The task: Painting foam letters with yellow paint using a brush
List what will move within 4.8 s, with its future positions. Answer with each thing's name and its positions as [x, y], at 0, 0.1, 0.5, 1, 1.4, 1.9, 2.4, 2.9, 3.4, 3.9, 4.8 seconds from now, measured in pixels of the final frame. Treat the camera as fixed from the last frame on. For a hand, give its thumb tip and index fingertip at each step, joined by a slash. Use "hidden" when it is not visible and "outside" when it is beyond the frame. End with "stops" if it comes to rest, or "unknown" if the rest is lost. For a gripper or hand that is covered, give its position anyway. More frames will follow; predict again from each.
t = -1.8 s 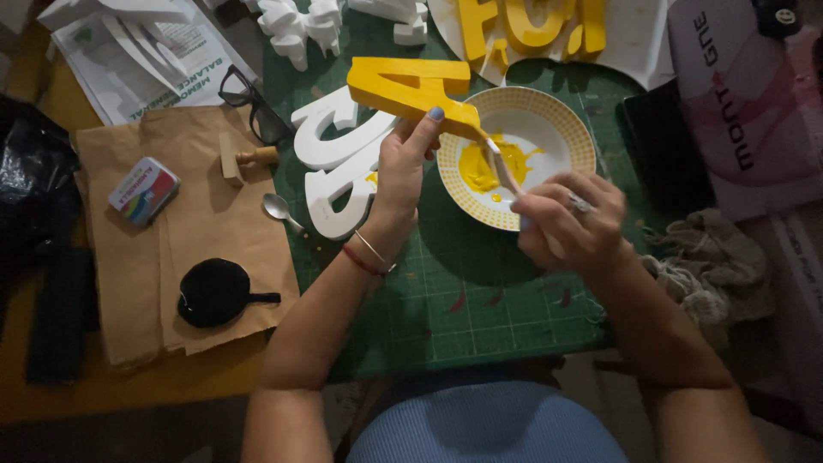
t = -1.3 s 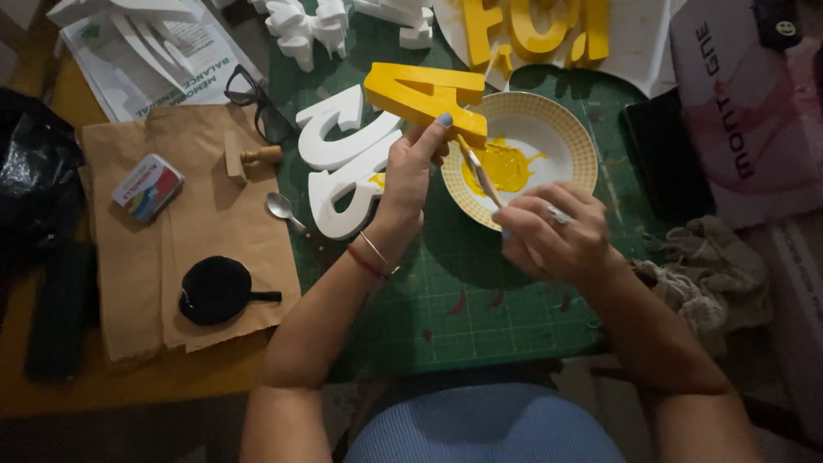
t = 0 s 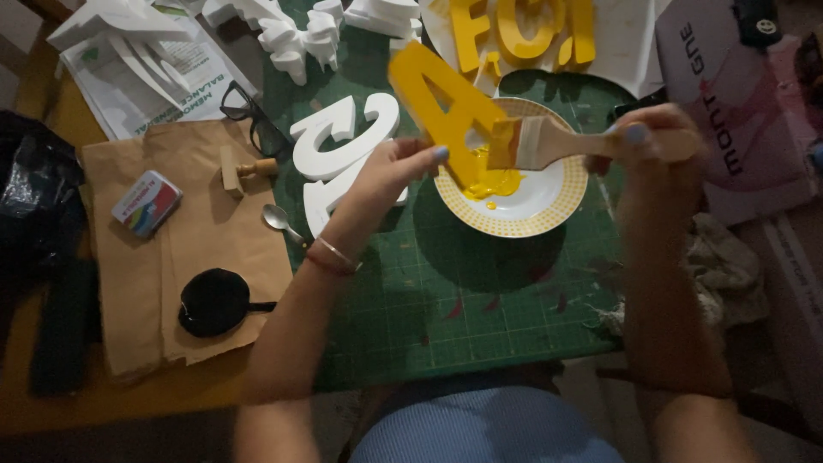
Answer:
yellow foam letter A: [446, 109] [453, 146] [467, 252] [470, 275] [469, 278] [464, 261] [461, 257] [454, 241] [462, 259] stops
wooden-handled paintbrush: [572, 144] [573, 152] [529, 220] [565, 166] [561, 170] [564, 173] [527, 214] [517, 237] [576, 162] [499, 224] [564, 171]
left hand: [440, 156]/[449, 151] [431, 190]/[446, 177] [439, 286]/[429, 293] [435, 298]/[410, 300] [434, 299]/[418, 302] [427, 284]/[417, 290] [425, 281]/[418, 287] [423, 267]/[417, 275] [426, 283]/[419, 289] [434, 279]/[430, 284] [429, 280]/[422, 289]
right hand: [627, 123]/[615, 134] [648, 121]/[625, 127] [546, 168]/[535, 187] [606, 108]/[592, 131] [598, 109]/[578, 133] [615, 110]/[596, 132] [540, 171]/[538, 179] [522, 190]/[516, 209] [632, 103]/[616, 119] [519, 174]/[513, 194] [612, 110]/[596, 126]

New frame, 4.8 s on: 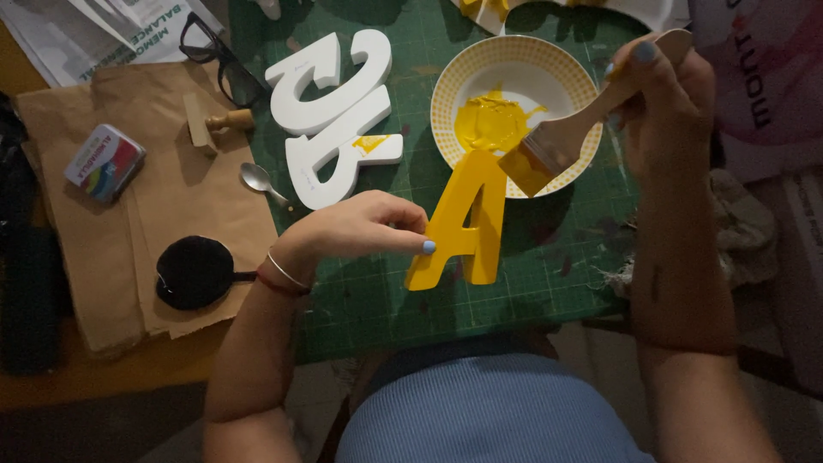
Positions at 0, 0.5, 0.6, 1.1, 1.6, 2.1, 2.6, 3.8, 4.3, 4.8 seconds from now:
yellow foam letter A: [464, 223] [422, 111] [401, 96] [378, 90] [366, 81] [392, 94] [376, 82] [395, 92] [399, 91] [390, 97]
wooden-handled paintbrush: [581, 122] [554, 137] [544, 127] [501, 140] [510, 178] [485, 144] [490, 176] [481, 167] [475, 178] [467, 188]
left hand: [429, 248]/[420, 256] [402, 166]/[411, 146] [400, 154]/[405, 143] [397, 143]/[397, 141] [386, 136]/[386, 132] [410, 156]/[411, 152] [392, 143]/[390, 142] [402, 152]/[401, 149] [383, 138]/[400, 146] [384, 137]/[397, 150]
right hand: [645, 47]/[622, 67] [607, 100]/[605, 123] [598, 116]/[609, 104] [517, 168]/[539, 152] [525, 188]/[522, 181] [498, 195]/[499, 161] [504, 207]/[497, 186] [494, 212]/[488, 187] [498, 229]/[490, 197] [489, 237]/[480, 207]

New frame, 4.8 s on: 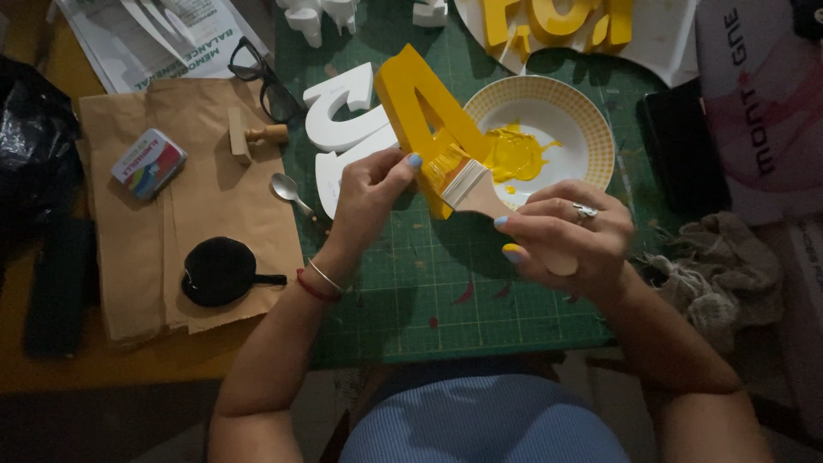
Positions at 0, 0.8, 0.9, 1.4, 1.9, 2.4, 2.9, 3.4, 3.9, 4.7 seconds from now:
yellow foam letter A: [426, 121] [425, 119] [429, 118] [409, 112] [409, 117] [409, 115] [426, 134] [437, 142] [472, 201] [479, 243]
wooden-handled paintbrush: [491, 206] [508, 221] [512, 200] [494, 240] [446, 245] [454, 260] [547, 197] [536, 211] [562, 190] [606, 149]
left hand: [418, 156]/[426, 169] [412, 155]/[412, 163] [421, 160]/[420, 170] [406, 147]/[404, 165] [410, 151]/[404, 176] [409, 150]/[402, 171] [398, 158]/[411, 164] [410, 166]/[417, 174] [445, 211]/[433, 229] [450, 240]/[434, 255]
right hand: [509, 252]/[502, 224] [530, 262]/[515, 236] [534, 251]/[521, 221] [506, 275]/[494, 257] [444, 283]/[455, 278] [447, 306]/[462, 292] [579, 231]/[567, 214] [551, 211]/[544, 212] [599, 142]/[587, 159] [671, 90]/[649, 115]

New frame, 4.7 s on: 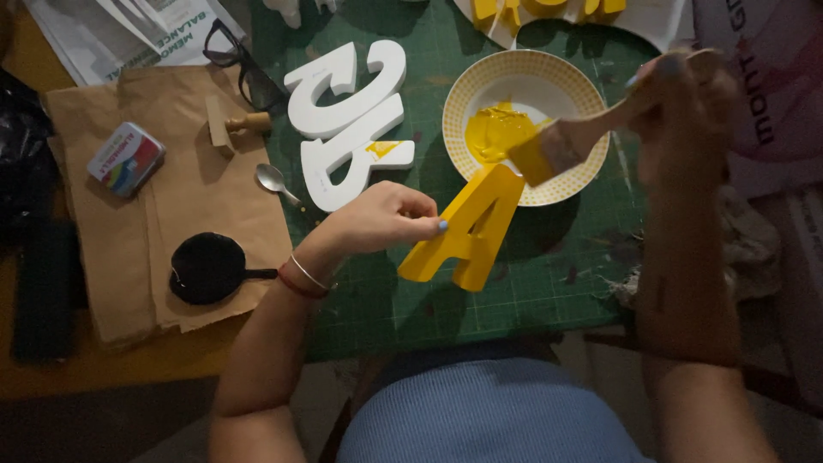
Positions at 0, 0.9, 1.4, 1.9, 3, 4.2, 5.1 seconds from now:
yellow foam letter A: [472, 229] [452, 126] [370, 68] [385, 105] [381, 105] [394, 109] [389, 117]
wooden-handled paintbrush: [601, 126] [637, 102] [600, 153] [559, 116] [441, 103] [445, 95] [450, 67]
left hand: [442, 227]/[427, 243] [415, 179]/[394, 160] [363, 135]/[328, 128] [366, 149]/[341, 153] [371, 152]/[343, 147] [397, 157]/[358, 151] [382, 152]/[349, 143]
right hand: [667, 60]/[644, 88] [717, 113]/[747, 103] [690, 184]/[675, 185] [618, 128]/[594, 124] [435, 132]/[435, 117] [470, 77]/[473, 101] [457, 78]/[451, 61]

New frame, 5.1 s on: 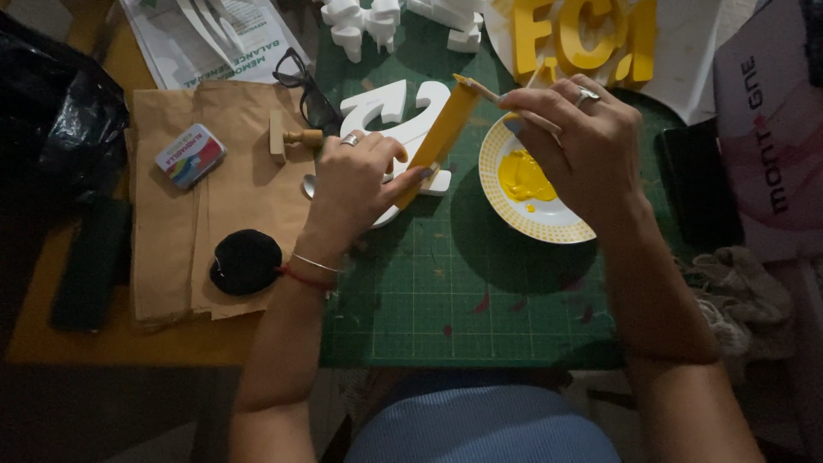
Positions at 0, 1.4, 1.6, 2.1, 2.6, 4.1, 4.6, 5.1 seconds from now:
yellow foam letter A: [438, 141] [435, 137] [443, 138] [441, 137] [435, 138] [400, 86] [390, 78] [358, 69]
wooden-handled paintbrush: [508, 103] [501, 146] [454, 182] [453, 184] [556, 74] [434, 132] [440, 135] [455, 161]
left hand: [429, 172]/[398, 161] [407, 206]/[383, 192] [408, 207]/[386, 191] [410, 208]/[383, 191] [402, 207]/[380, 188] [380, 173]/[378, 165] [373, 164]/[370, 159] [359, 153]/[352, 157]
right hand: [513, 112]/[508, 98] [527, 151]/[511, 144] [467, 172]/[459, 173] [467, 169]/[463, 167] [580, 59]/[569, 91] [444, 157]/[437, 143] [447, 167]/[438, 153] [465, 168]/[464, 154]

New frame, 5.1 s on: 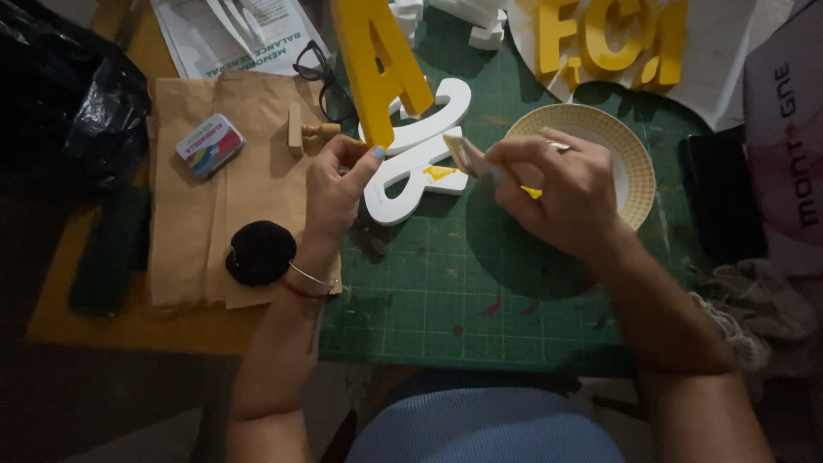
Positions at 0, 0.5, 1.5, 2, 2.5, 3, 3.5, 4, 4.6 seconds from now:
yellow foam letter A: [383, 67] [404, 75] [404, 76] [392, 61] [398, 70] [434, 97] [410, 78] [433, 90] [396, 58]
wooden-handled paintbrush: [480, 163] [445, 148] [448, 145] [506, 122] [488, 137] [516, 66] [482, 174] [584, 64] [503, 123]
left hand: [380, 151]/[373, 155] [407, 165]/[391, 165] [411, 167]/[391, 170] [382, 149]/[376, 153] [372, 151]/[374, 153] [394, 168]/[394, 167] [377, 150]/[376, 150] [374, 166]/[392, 161] [357, 146]/[370, 142]
right hand: [490, 171]/[490, 157] [458, 169]/[454, 165] [462, 161]/[456, 153] [524, 124]/[521, 114] [512, 154]/[495, 151] [524, 99]/[526, 83] [511, 203]/[484, 180] [631, 81]/[630, 63] [548, 153]/[535, 133]

